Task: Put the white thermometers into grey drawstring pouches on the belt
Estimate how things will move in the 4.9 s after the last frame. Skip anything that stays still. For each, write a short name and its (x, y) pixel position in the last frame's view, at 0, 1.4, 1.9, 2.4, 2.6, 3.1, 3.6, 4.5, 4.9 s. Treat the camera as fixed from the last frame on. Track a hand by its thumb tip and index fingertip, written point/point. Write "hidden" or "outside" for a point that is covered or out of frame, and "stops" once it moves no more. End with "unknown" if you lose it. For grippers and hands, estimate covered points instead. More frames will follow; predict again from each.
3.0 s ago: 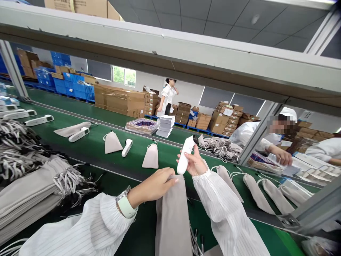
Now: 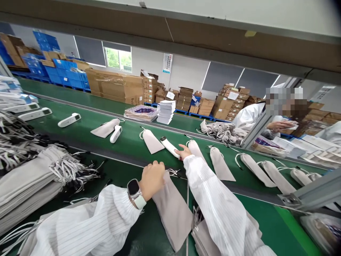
white thermometer: (170, 147) (185, 154) hidden hidden hidden hidden hidden hidden hidden
grey drawstring pouch: (173, 208) (187, 221) (175, 218) (193, 203) (204, 204) (198, 200) (194, 197) (192, 199) (198, 201)
left hand: (163, 180)/(163, 171) (187, 180)/(176, 178) (184, 166)/(179, 170) (180, 168)/(173, 177) (177, 156)/(174, 169) (186, 167)/(181, 169) (183, 163)/(184, 169) (189, 173)/(183, 172) (186, 168)/(185, 173)
right hand: (174, 149)/(178, 143) (187, 148)/(188, 142) (188, 154)/(182, 167) (199, 149)/(195, 153) (198, 154)/(192, 157) (185, 174)/(181, 163) (192, 170)/(187, 163) (190, 171)/(184, 167) (193, 169)/(185, 166)

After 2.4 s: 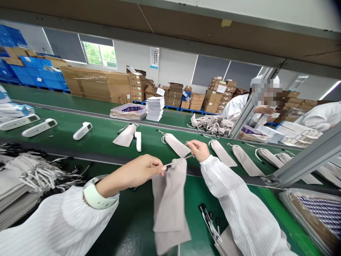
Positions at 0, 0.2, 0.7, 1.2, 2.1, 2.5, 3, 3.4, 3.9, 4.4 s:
white thermometer: (138, 141) (138, 141) (138, 141) (138, 141) (138, 141) (138, 141) (138, 141) (138, 141) (196, 146) (201, 145)
grey drawstring pouch: (172, 196) (179, 195) (176, 192) (172, 190) (171, 192) (176, 193) (184, 190) (212, 148) (255, 163) (255, 163)
grey drawstring pouch: hidden hidden hidden hidden hidden hidden hidden (177, 202) (174, 224) (177, 219)
left hand: (167, 164)/(161, 173) (162, 152)/(160, 165) (171, 161)/(166, 164) (167, 158)/(169, 164) (174, 168)/(168, 167) (171, 163)/(170, 168) (171, 163)/(174, 162) (168, 183)/(175, 177) (169, 194)/(166, 193) (169, 181)/(172, 184)
right hand: (186, 143)/(184, 147) (185, 148)/(180, 151) (171, 169)/(167, 158) (177, 164)/(172, 158) (175, 165)/(170, 161) (178, 163)/(171, 160) (184, 166)/(170, 161) (221, 141)/(217, 136) (194, 150)/(194, 143) (196, 142)/(203, 133)

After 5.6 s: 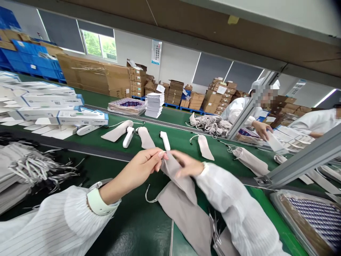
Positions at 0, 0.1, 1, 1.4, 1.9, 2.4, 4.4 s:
white thermometer: (165, 140) (165, 140) (178, 140) (196, 131) (173, 151) hidden hidden
white thermometer: (128, 137) (128, 137) (128, 137) (128, 137) (128, 137) (128, 137) (197, 144)
grey drawstring pouch: (180, 178) (177, 184) (234, 159) stops
grey drawstring pouch: (186, 217) (186, 217) (182, 221) (184, 210) (178, 211) (154, 194) (282, 163)
left hand: (164, 152)/(167, 163) (165, 154)/(166, 162) (169, 201)/(164, 196) (175, 182)/(171, 188) (174, 174)/(172, 179) (164, 162)/(163, 161) (128, 202)/(122, 191)
right hand: (174, 172)/(165, 156) (166, 179)/(160, 160) (179, 148)/(179, 140) (191, 134)/(197, 124) (176, 146)/(175, 139) (176, 144)/(173, 145) (197, 151)/(196, 143)

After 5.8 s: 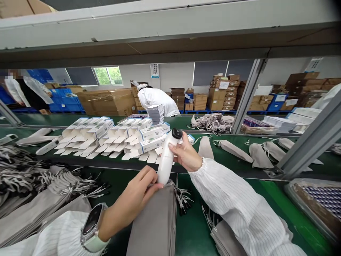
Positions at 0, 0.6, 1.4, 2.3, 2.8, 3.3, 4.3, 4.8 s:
white thermometer: (168, 156) (159, 157) (143, 171) hidden hidden hidden hidden hidden
white thermometer: (115, 151) (115, 151) (115, 151) hidden hidden hidden (226, 107) (172, 149)
grey drawstring pouch: (153, 220) (139, 221) (139, 219) (167, 182) hidden hidden hidden hidden
grey drawstring pouch: hidden hidden hidden hidden (152, 224) (152, 224) (152, 240) (156, 237)
left hand: (158, 179)/(154, 186) (146, 164)/(139, 175) (153, 175)/(157, 179) (149, 161)/(147, 175) (142, 205)/(148, 193) (134, 206)/(145, 205) (143, 222)/(148, 230) (156, 207)/(155, 211)
right hand: (168, 146)/(173, 134) (166, 146)/(171, 137) (150, 164)/(151, 169) (149, 186)/(148, 157) unknown

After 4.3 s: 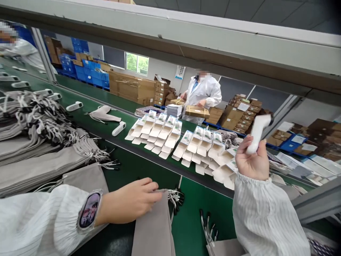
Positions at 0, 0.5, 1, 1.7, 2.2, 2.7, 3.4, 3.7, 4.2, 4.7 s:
white thermometer: (258, 133) (197, 153) (180, 160) hidden hidden hidden hidden hidden hidden hidden
white thermometer: (119, 129) (119, 129) (119, 129) (119, 129) (119, 129) (119, 129) (119, 129) (119, 129) (119, 129) (170, 143)
grey drawstring pouch: (153, 226) (162, 225) (168, 214) (149, 214) (159, 149) (163, 150) (168, 150) (168, 150) (168, 150) hidden
stack of grey drawstring pouches: (155, 229) (155, 229) (155, 229) (155, 229) (155, 229) (155, 229) (175, 240) (188, 244) (179, 230) (190, 219)
stack of grey drawstring pouches: hidden hidden hidden (18, 170) (31, 165) (51, 164) (47, 141) (132, 220) (139, 183) (139, 183)
left hand: (152, 207)/(153, 215) (171, 199)/(167, 202) (174, 169)/(176, 173) (148, 180)/(147, 197) (56, 170)/(71, 156) (55, 174)/(59, 158) (52, 130)/(56, 136) (121, 199)/(127, 179) (174, 197)/(180, 192) (174, 188)/(176, 189)
right hand: (264, 139)/(257, 137) (189, 161)/(195, 148) (186, 159)/(179, 158) (145, 221)/(147, 183) (150, 138)/(160, 128) unknown

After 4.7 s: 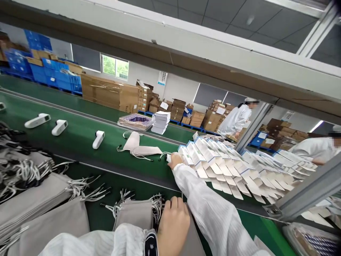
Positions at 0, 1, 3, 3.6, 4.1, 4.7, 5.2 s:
white thermometer: (169, 158) (195, 163) hidden hidden hidden hidden hidden
white thermometer: (99, 139) (99, 139) (99, 139) (99, 139) (99, 139) (201, 170) (214, 174)
grey drawstring pouch: (192, 238) (238, 230) (209, 180) (226, 180) stops
stack of grey drawstring pouches: (193, 240) (193, 240) (193, 240) (207, 255) (190, 245) stops
left hand: (178, 211)/(180, 211) (192, 193)/(183, 198) unknown
right hand: (168, 164)/(170, 157) (197, 155)/(200, 147) (200, 170)/(203, 167) (189, 203)/(192, 197) (169, 165)/(170, 162) (187, 163)/(191, 148) (190, 160)/(192, 152)

